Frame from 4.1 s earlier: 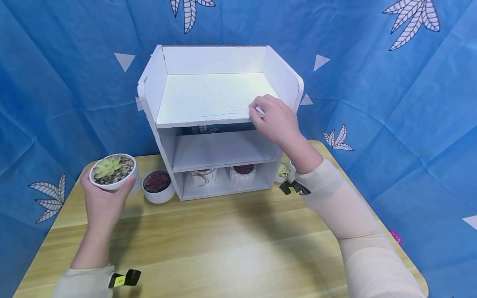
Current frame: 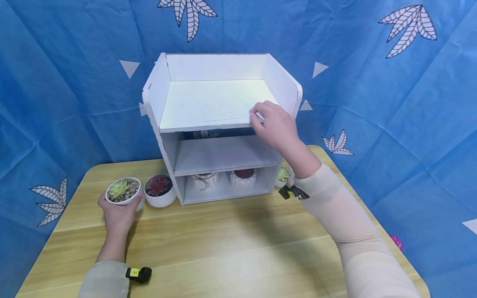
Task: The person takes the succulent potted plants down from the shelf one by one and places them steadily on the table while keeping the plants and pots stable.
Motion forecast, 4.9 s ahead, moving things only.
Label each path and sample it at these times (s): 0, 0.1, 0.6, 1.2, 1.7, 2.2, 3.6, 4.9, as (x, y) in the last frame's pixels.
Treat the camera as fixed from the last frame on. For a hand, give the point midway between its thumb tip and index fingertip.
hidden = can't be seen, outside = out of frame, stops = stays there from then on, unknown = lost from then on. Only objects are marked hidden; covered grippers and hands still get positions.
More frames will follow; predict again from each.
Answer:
left hand: (117, 193) (117, 193) (116, 194) (115, 197) (108, 198) (106, 200) (121, 176) (155, 142)

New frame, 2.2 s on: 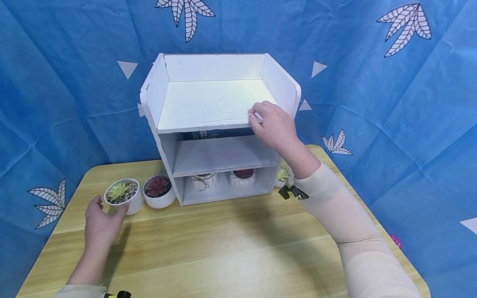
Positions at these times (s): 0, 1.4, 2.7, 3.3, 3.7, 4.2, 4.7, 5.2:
left hand: (105, 201) (120, 177) (154, 142) (168, 132) (181, 122) (191, 113) (197, 109) (197, 108)

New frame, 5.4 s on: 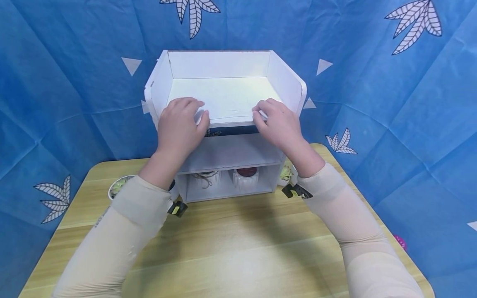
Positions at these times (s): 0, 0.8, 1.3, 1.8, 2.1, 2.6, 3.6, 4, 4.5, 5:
right hand: (251, 112) (252, 112) (252, 111) (251, 111) (252, 111) (254, 112) (265, 117) (266, 124) unknown

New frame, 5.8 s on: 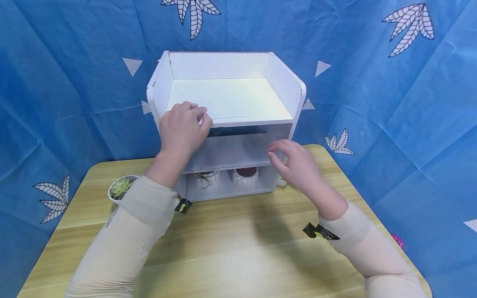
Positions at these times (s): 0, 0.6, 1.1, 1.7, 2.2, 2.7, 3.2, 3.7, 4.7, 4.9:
right hand: (266, 153) (265, 160) (264, 165) (261, 169) (258, 173) (257, 176) (255, 178) (253, 177) (247, 173) (246, 171)

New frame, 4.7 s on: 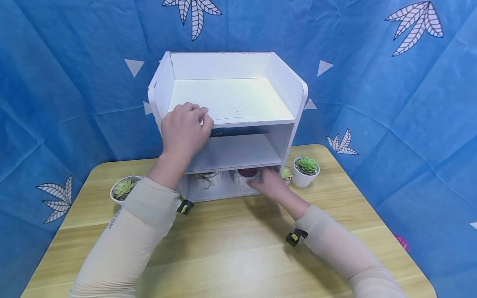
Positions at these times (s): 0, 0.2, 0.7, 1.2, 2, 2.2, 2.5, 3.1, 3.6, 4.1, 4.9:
red succulent in ribbed white pot: (247, 178) (247, 178) (247, 178) (247, 178) (246, 178) (247, 178) (248, 179) (249, 183) (251, 186) (254, 189) (259, 190)
right hand: (249, 175) (248, 172) (243, 170) (242, 172) (242, 174) (242, 174) (244, 175) (246, 183) (246, 183) (249, 185) (256, 186)

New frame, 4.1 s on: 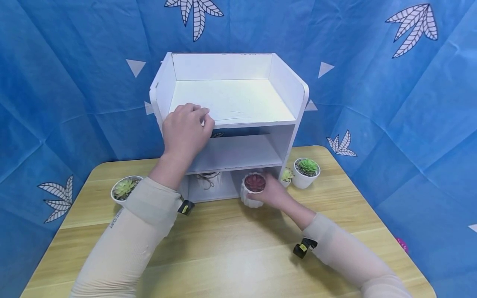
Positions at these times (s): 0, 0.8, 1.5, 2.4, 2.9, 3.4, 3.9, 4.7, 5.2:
red succulent in ribbed white pot: (254, 189) (259, 189) (271, 186) (295, 180) (310, 175) (326, 170) (332, 167) (340, 160) (342, 157)
right hand: (249, 185) (256, 186) (268, 182) (292, 176) (308, 172) (322, 166) (332, 161) (341, 154) (342, 152)

